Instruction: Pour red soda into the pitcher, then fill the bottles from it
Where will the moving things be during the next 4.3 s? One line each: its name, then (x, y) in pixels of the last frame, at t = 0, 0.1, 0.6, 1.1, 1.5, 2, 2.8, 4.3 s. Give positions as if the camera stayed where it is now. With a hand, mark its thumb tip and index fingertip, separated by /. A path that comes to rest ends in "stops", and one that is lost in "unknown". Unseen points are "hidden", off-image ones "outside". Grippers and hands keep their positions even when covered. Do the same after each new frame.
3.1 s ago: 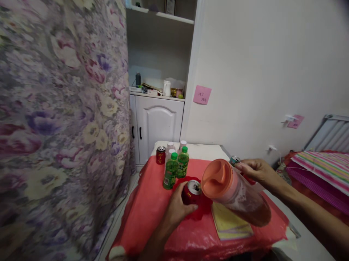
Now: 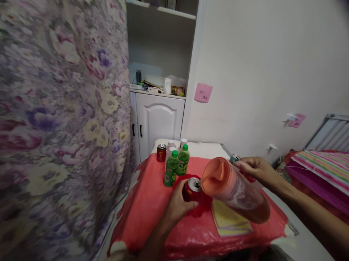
clear pitcher with orange lid: (236, 191) (236, 191) (235, 191) (232, 194) (229, 197) (238, 182) (233, 181) (232, 180)
red can with gold lettering: (192, 190) (192, 190) (192, 190) (192, 189) (193, 187) (198, 183) (203, 179) (204, 182)

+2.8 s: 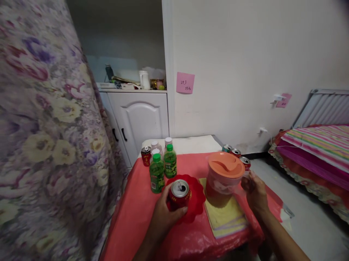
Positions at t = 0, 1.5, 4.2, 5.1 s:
red can with gold lettering: (179, 196) (181, 199) (255, 175) (254, 182)
right hand: (250, 173)/(248, 184) (187, 219)/(191, 194) (248, 180)/(255, 172) unknown

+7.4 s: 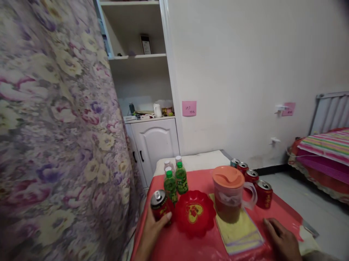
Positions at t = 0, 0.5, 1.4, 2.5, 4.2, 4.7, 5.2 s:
clear pitcher with orange lid: (228, 194) (228, 194) (228, 194) (228, 194) (230, 194) (231, 206) (226, 210)
red can with black top band: hidden (184, 210) (192, 211) (192, 206) (191, 200) (193, 201) (191, 203)
right hand: (263, 222)/(263, 227) (264, 221)/(266, 228) (209, 234)/(203, 209) (250, 188)/(250, 184) (252, 186)/(253, 197) (249, 186)/(252, 198) (235, 184)/(248, 196)

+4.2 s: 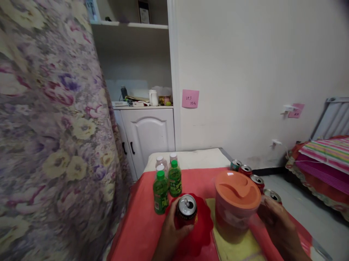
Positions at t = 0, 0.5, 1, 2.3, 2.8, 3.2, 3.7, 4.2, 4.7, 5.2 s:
clear pitcher with orange lid: (235, 207) (238, 226) (234, 232) (235, 226) (235, 223) (235, 221) (235, 220) (234, 218) stops
left hand: (192, 226)/(183, 199) (195, 230)/(186, 200) (195, 234)/(187, 200) stops
right hand: (265, 201)/(265, 215) (265, 204)/(266, 219) (249, 202)/(264, 219) (234, 192)/(251, 205) unknown

